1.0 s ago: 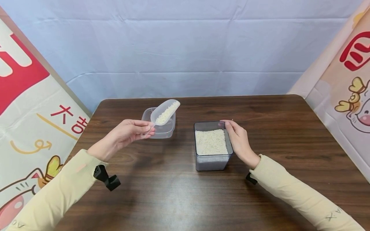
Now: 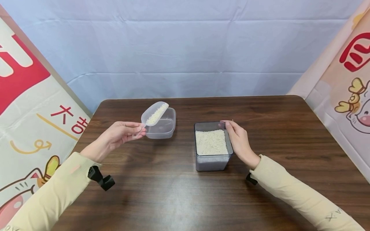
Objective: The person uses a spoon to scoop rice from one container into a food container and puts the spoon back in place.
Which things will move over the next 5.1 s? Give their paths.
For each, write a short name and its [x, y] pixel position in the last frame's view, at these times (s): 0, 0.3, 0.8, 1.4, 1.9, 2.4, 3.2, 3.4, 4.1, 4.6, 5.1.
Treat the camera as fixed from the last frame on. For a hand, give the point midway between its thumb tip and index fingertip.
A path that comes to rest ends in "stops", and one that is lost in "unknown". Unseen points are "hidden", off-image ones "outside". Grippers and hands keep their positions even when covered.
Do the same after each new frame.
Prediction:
translucent plastic scoop: [154, 114] [152, 115] [151, 116] [151, 118] [151, 120] [150, 121] [150, 123] [149, 123] stops

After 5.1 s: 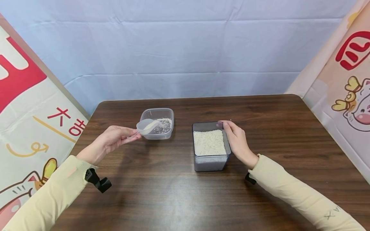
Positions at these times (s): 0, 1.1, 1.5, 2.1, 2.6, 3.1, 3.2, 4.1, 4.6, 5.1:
translucent plastic scoop: [146, 127] [147, 128] [147, 128] [148, 127] [149, 125] [150, 124] [151, 124] [154, 124] [157, 123] [160, 122]
left hand: [142, 133] [142, 133] [142, 133] [142, 134] [143, 133] [144, 132] [144, 132] [145, 131] [147, 131] [150, 129]

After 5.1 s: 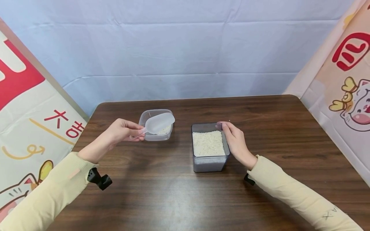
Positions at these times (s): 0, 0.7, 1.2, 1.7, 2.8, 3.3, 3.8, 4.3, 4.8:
translucent plastic scoop: [159, 123] [162, 123] [164, 124] [168, 124] [174, 125] [178, 126] [181, 127] [183, 128] [184, 129]
left hand: [148, 131] [151, 132] [153, 133] [155, 132] [160, 129] [163, 129] [166, 129] [169, 129] [172, 130]

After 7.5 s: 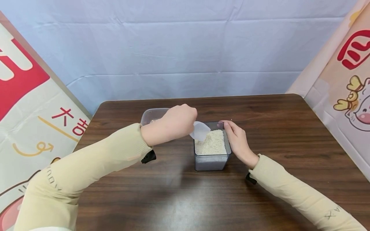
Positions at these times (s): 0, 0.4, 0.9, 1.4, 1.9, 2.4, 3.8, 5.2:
translucent plastic scoop: [199, 131] [201, 132] [203, 133] [202, 134] [203, 134] [203, 136] [205, 139] [207, 138]
left hand: [194, 125] [198, 125] [204, 126] [204, 125] [202, 124] [197, 129] [198, 137] [199, 138]

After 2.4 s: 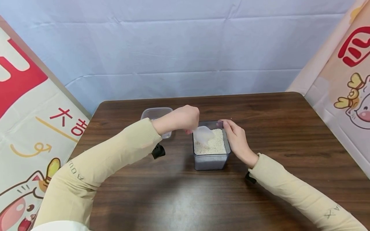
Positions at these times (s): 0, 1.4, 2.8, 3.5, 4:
left hand: [197, 128] [198, 137] [198, 138] [199, 140] [197, 141]

